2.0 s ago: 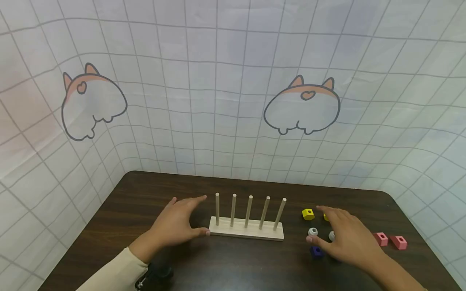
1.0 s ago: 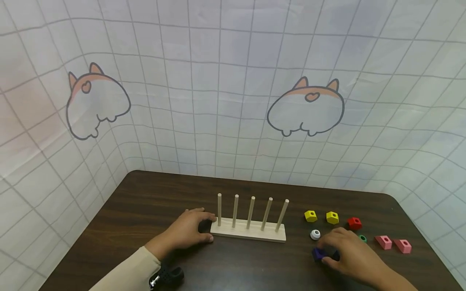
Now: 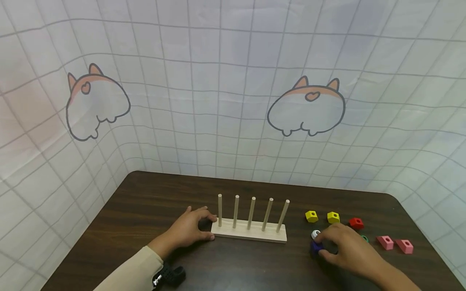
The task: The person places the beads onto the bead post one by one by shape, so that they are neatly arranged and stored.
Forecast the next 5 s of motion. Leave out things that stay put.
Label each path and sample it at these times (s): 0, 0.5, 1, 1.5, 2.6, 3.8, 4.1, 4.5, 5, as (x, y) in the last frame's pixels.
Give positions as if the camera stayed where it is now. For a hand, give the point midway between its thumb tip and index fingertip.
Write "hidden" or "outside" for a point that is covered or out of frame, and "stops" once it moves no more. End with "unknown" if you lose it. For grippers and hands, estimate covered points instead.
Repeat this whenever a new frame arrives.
purple cube bead: (317, 248) (315, 227) (309, 210) (297, 200) (275, 196) (254, 197) (247, 194) (240, 193) (231, 193)
right hand: (313, 244) (312, 225) (306, 209) (295, 200) (274, 195) (252, 194) (245, 193) (239, 191) (230, 191)

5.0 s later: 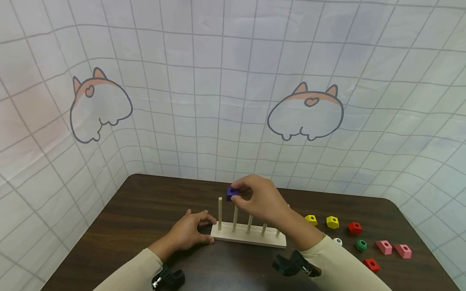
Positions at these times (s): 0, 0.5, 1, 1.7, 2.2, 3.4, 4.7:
purple cube bead: (232, 194) (225, 194) (222, 197) (220, 203) (220, 206) (220, 223) (220, 226)
right hand: (231, 193) (225, 193) (222, 195) (220, 200) (223, 197) (223, 215) (223, 219)

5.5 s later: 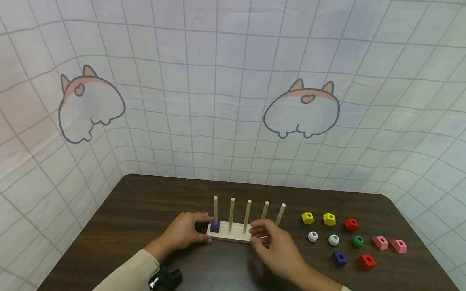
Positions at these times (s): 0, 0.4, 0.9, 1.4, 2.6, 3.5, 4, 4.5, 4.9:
purple cube bead: (339, 259) (339, 258) (339, 258) (340, 258) (313, 222) (285, 199) (270, 198) (255, 197) (243, 196)
right hand: (251, 228) (302, 222) (324, 244) (330, 254) (306, 221) (281, 198) (266, 196) (250, 195) (239, 195)

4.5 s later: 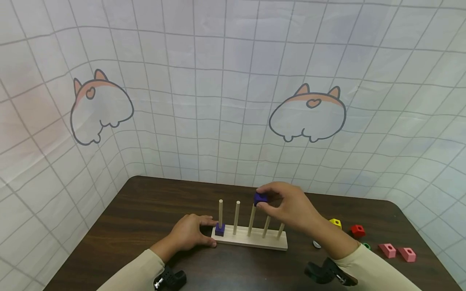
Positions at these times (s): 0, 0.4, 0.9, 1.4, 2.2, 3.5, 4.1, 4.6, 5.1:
purple cube bead: (261, 200) (249, 199) (239, 197) (228, 196) (221, 202) (220, 219) (220, 224) stops
right hand: (256, 198) (244, 197) (234, 196) (223, 195) (217, 200) (224, 206) (223, 212) (230, 216) (244, 225)

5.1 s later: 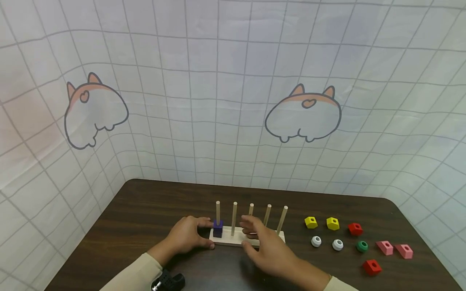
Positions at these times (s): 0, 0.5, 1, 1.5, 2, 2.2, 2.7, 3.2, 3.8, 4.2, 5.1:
red cube bead: (372, 267) (372, 267) (372, 267) (372, 267) (372, 267) (371, 267) (364, 264) (343, 250) (328, 224) (317, 211) (289, 200)
right hand: (242, 226) (275, 235) (318, 233) (346, 244) (359, 257) (360, 262) (356, 262) (337, 248) (322, 223) (313, 211) (285, 201)

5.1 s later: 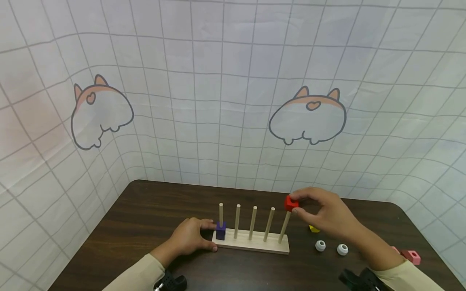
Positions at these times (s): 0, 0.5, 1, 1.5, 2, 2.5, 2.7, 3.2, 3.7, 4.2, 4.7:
red cube bead: (292, 203) (277, 202) (265, 202) (254, 202) (245, 201) (235, 200) (230, 200) (222, 200) (221, 205) (221, 209) (220, 215)
right hand: (289, 203) (274, 202) (263, 201) (252, 200) (244, 199) (233, 199) (228, 198) (222, 198) (221, 203) (222, 206) (224, 206)

